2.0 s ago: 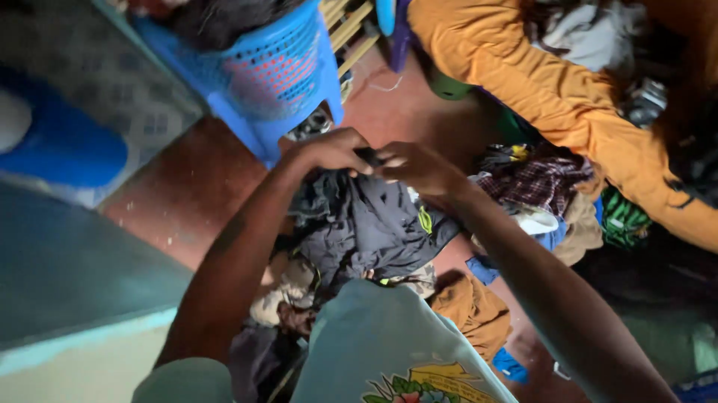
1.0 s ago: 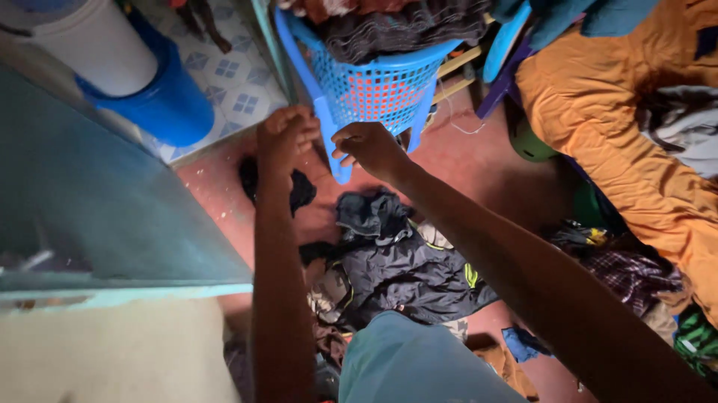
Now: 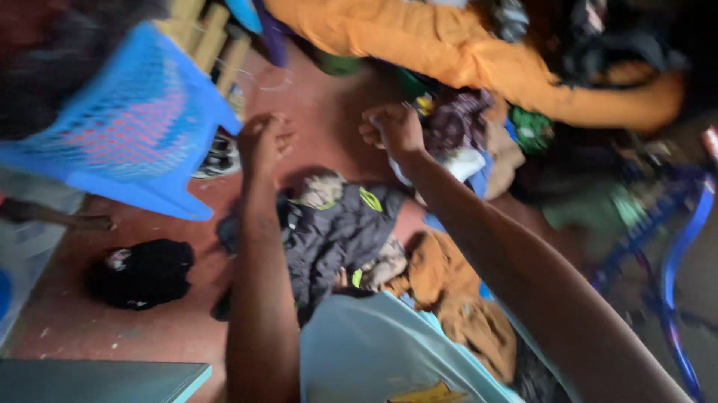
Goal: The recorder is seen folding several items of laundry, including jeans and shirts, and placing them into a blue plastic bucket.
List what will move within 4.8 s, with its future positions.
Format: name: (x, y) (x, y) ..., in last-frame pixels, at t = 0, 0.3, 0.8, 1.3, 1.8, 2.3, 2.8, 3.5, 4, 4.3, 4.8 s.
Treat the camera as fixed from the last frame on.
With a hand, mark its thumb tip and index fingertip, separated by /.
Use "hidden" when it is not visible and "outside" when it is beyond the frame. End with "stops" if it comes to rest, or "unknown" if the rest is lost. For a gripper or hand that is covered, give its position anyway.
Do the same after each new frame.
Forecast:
left hand: (277, 116)/(280, 115) (295, 111)/(299, 111) (360, 127)/(362, 127) (437, 119)/(440, 118) (496, 158)/(498, 158) (530, 142)/(545, 138) (575, 119)/(585, 110) (650, 191)/(637, 205) (581, 237)/(574, 243) (570, 249)/(567, 255) (526, 275)/(523, 281)
right hand: (379, 116)/(367, 117) (406, 104)/(398, 102) (470, 143)/(462, 142) (570, 158)/(561, 153) (638, 247)/(620, 238) (707, 231)/(695, 222) outside (644, 350)/(643, 341) (567, 354)/(572, 351) (551, 377)/(556, 374) outside/(536, 397)

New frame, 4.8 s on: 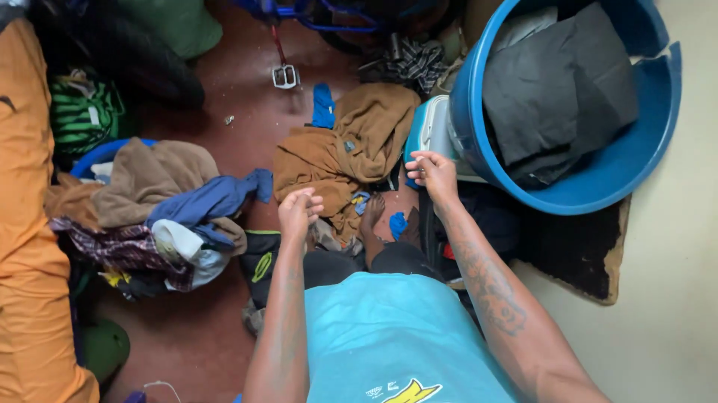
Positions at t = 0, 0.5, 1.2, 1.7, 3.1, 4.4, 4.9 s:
light blue and yellow sock: (360, 201) (360, 201) (360, 201) (360, 201) (360, 201) (360, 201) (349, 218)
left hand: (307, 195)/(312, 192) (294, 221)/(302, 215) (236, 261)/(244, 257) (249, 269)/(256, 268) (312, 252)/(317, 253) (327, 239)/(328, 240) (330, 245)/(330, 246)
right hand: (421, 159)/(414, 156) (414, 179)/(406, 176) (364, 246)/(358, 241) (364, 269)/(360, 266) (386, 257)/(384, 255) (370, 239)/(368, 239) (348, 228)/(349, 218)

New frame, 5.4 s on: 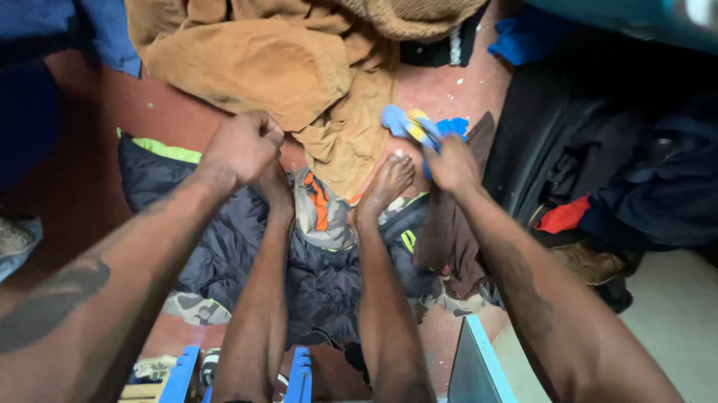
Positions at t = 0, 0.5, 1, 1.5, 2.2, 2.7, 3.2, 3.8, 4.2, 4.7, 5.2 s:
light blue and yellow sock: (411, 127) (489, 143) (489, 143) (489, 143) (489, 143) (489, 143) (489, 143) (489, 143) (489, 143) (489, 143) hidden
tan corduroy trousers: (269, 73) (269, 73) (219, 40) hidden hidden hidden hidden hidden hidden hidden hidden
left hand: (278, 137)/(276, 139) (313, 159)/(314, 158) (245, 195)/(245, 188) (74, 384)/(164, 349) unknown
right hand: (408, 138)/(419, 134) (358, 116)/(368, 89) (350, 138)/(363, 164) unknown

